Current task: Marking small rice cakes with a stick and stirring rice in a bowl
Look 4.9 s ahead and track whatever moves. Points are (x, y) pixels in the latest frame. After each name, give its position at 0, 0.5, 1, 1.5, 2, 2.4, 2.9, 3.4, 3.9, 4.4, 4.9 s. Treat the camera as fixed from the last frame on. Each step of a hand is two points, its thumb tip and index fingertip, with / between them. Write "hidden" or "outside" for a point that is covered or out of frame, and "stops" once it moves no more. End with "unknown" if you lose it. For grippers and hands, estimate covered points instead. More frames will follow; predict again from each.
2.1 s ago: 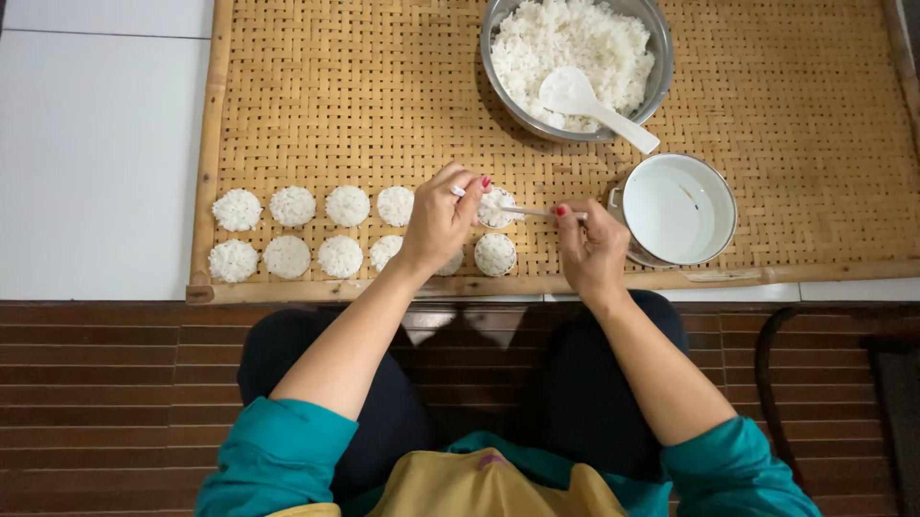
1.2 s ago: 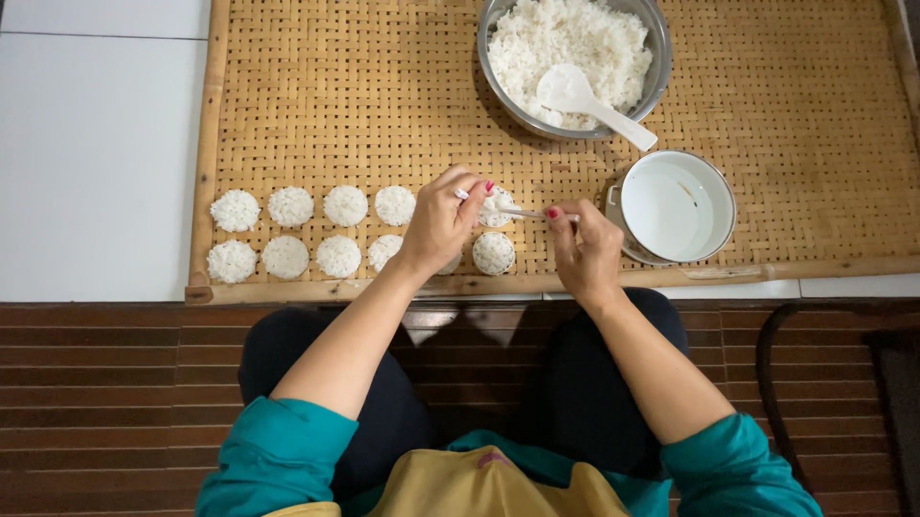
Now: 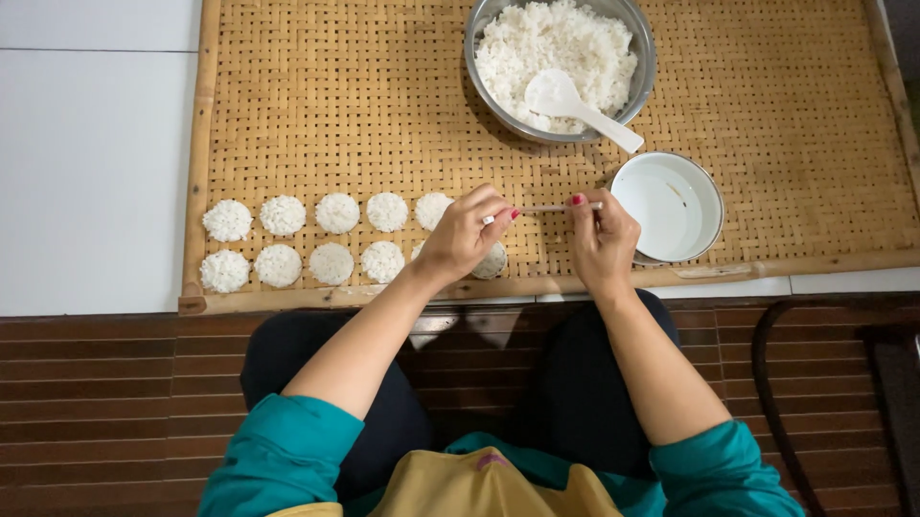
white chopstick: (492, 218) (478, 210) (492, 219) (476, 211) (458, 197) (460, 197) (471, 205) (487, 214) (491, 217) (478, 211) (493, 220)
left hand: (514, 210)/(513, 221) (502, 198)/(501, 215) (512, 207)/(513, 225) (499, 198)/(496, 215) (477, 180)/(480, 199) (483, 184)/(485, 207) (496, 192)/(496, 213) (510, 205)/(505, 221) (512, 206)/(507, 226) (503, 200)/(500, 218) (514, 211)/(512, 229)
right hand: (579, 193)/(568, 207) (588, 196)/(571, 212) (587, 190)/(571, 206) (591, 193)/(571, 209) (591, 194)/(573, 206) (597, 191)/(576, 204) (602, 186)/(585, 201) (603, 186)/(583, 202) (591, 188)/(572, 208) stops

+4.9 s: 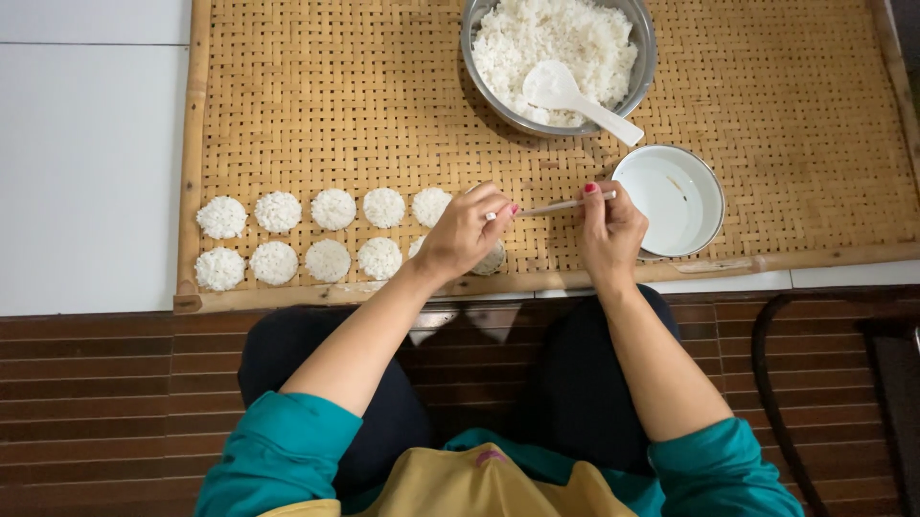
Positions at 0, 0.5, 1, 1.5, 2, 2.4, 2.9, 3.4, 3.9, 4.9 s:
white chopstick: (493, 215) (472, 207) (494, 220) (481, 212) (497, 223) (495, 213) (480, 206) (464, 199) (465, 198) (432, 180)
white chopstick: (562, 205) (566, 205) (562, 208) (563, 205) (564, 210) (561, 208) (560, 207) (548, 207) (544, 209) (507, 198)
left hand: (514, 205)/(512, 224) (494, 197)/(490, 212) (514, 211)/(507, 229) (504, 203)/(497, 220) (517, 212)/(512, 227) (516, 205)/(512, 220) (505, 193)/(503, 217) (481, 185)/(487, 201) (480, 184)/(483, 200) (448, 157)/(456, 178)
right hand: (595, 182)/(578, 202) (605, 183)/(586, 200) (593, 183)/(577, 202) (600, 183)/(581, 202) (596, 182)/(578, 204) (595, 182)/(579, 203) (596, 188)/(579, 206) (581, 190)/(562, 206) (575, 191)/(560, 206) (535, 189)/(523, 199)

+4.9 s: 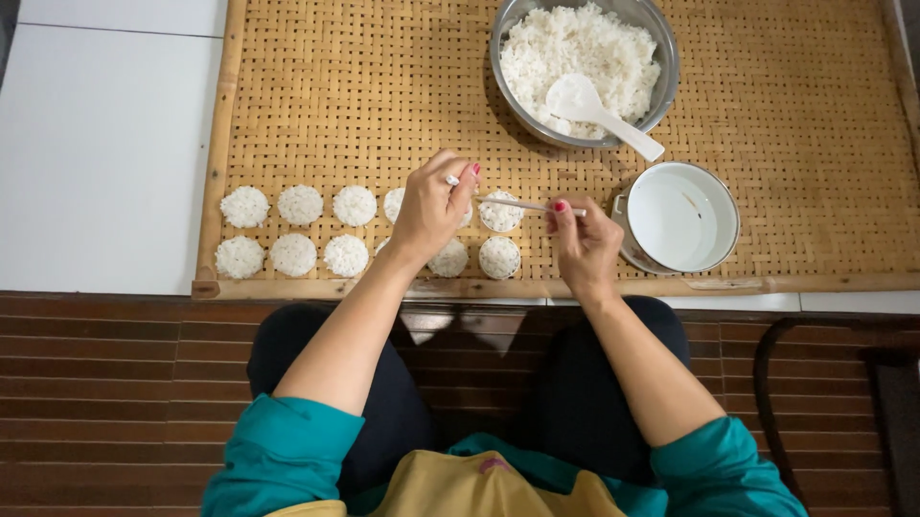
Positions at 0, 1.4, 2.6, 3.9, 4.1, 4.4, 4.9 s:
white chopstick: (457, 182) (464, 184) (467, 185) (472, 187) (476, 190) (485, 195) (521, 227)
white chopstick: (530, 205) (542, 203) (543, 211) (568, 206) (562, 211) (570, 209) (577, 211)
left hand: (476, 161)/(481, 182) (486, 166)/(482, 186) (488, 170)/(488, 188) (492, 175)/(494, 193) (497, 176)/(498, 194) (506, 183)/(508, 200) (543, 215)/(541, 229)
right hand: (560, 198)/(546, 208) (568, 192)/(555, 204) (577, 197)/(558, 211) (603, 198)/(584, 210) (589, 201)/(574, 214) (604, 198)/(582, 210) (604, 199)/(590, 214)

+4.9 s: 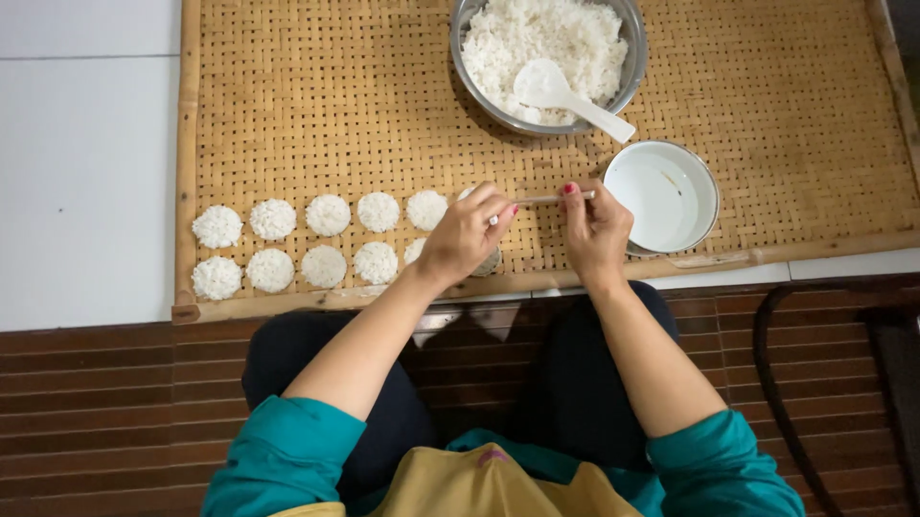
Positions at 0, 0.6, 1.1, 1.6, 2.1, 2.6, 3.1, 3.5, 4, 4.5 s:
white chopstick: (494, 220) (482, 212) (478, 209) (493, 218) (471, 203) (439, 192) (424, 186) stops
left hand: (514, 206)/(515, 220) (502, 197)/(504, 211) (497, 194)/(501, 213) (514, 207)/(512, 221) (491, 189)/(494, 203) (449, 173)/(460, 190) (422, 162)/(441, 181) stops
right hand: (571, 184)/(559, 200) (592, 184)/(576, 198) (585, 180)/(568, 199) (577, 180)/(563, 198) (589, 182)/(567, 197) (593, 177)/(573, 192) (587, 171)/(570, 186) (581, 171)/(564, 185) (596, 168)/(580, 176) (576, 167)/(561, 179)

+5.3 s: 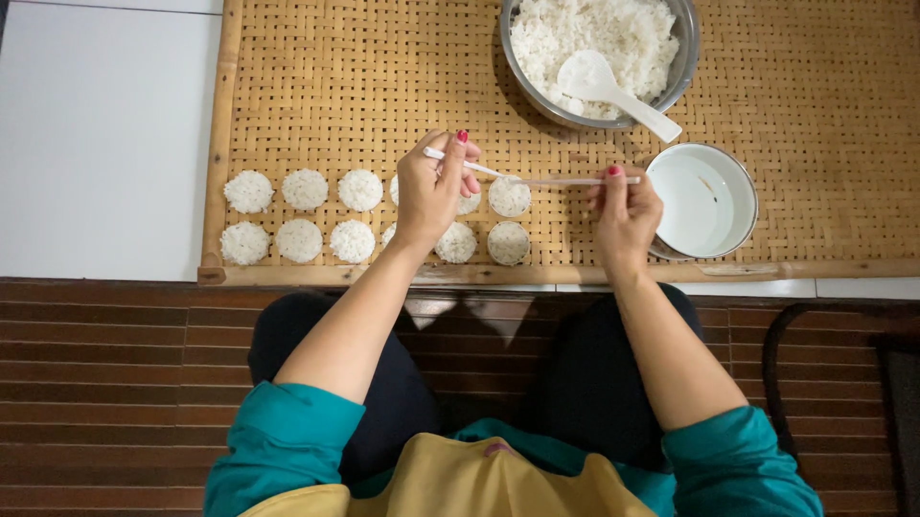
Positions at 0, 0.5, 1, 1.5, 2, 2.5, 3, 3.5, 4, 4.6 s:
white chopstick: (574, 181) (572, 181) (562, 181) (578, 178) (578, 183) (573, 182) (579, 187) (594, 197) stops
right hand: (621, 165)/(601, 173) (618, 167)/(598, 177) (606, 168)/(588, 177) (625, 166)/(603, 173) (624, 170)/(603, 177) (615, 169)/(597, 180) (624, 171)/(603, 184) (647, 172)/(624, 187) stops

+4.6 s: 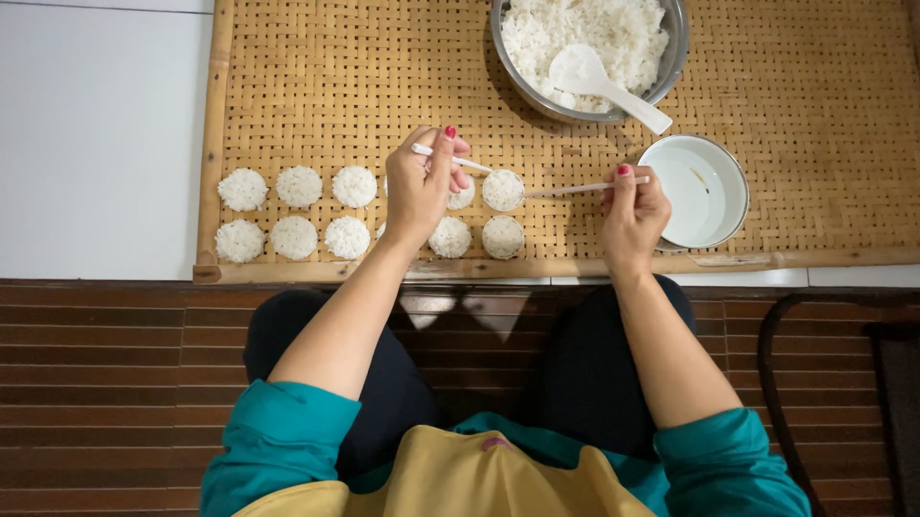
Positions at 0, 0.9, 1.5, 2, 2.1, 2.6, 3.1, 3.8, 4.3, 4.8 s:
white chopstick: (453, 159) (453, 159) (452, 161) (453, 160) (453, 161) (449, 160) (449, 160) (447, 159) (442, 160) (392, 165)
white chopstick: (584, 188) (573, 191) (579, 187) (582, 191) (587, 189) (580, 189) (578, 191) (573, 182) (579, 179) (535, 157)
left hand: (450, 132)/(467, 153) (450, 131)/(467, 152) (449, 131)/(468, 154) (448, 133)/(467, 154) (449, 131)/(468, 153) (444, 133)/(463, 153) (443, 134)/(462, 154) (441, 135)/(460, 154) (436, 134)/(455, 153) (355, 150)/(390, 149)
right hand: (633, 162)/(611, 179) (620, 167)/(597, 184) (627, 164)/(604, 180) (627, 164)/(604, 185) (636, 163)/(611, 181) (624, 163)/(601, 180) (621, 166)/(601, 187) (614, 164)/(594, 177) (623, 164)/(601, 177) (592, 174)/(581, 178)

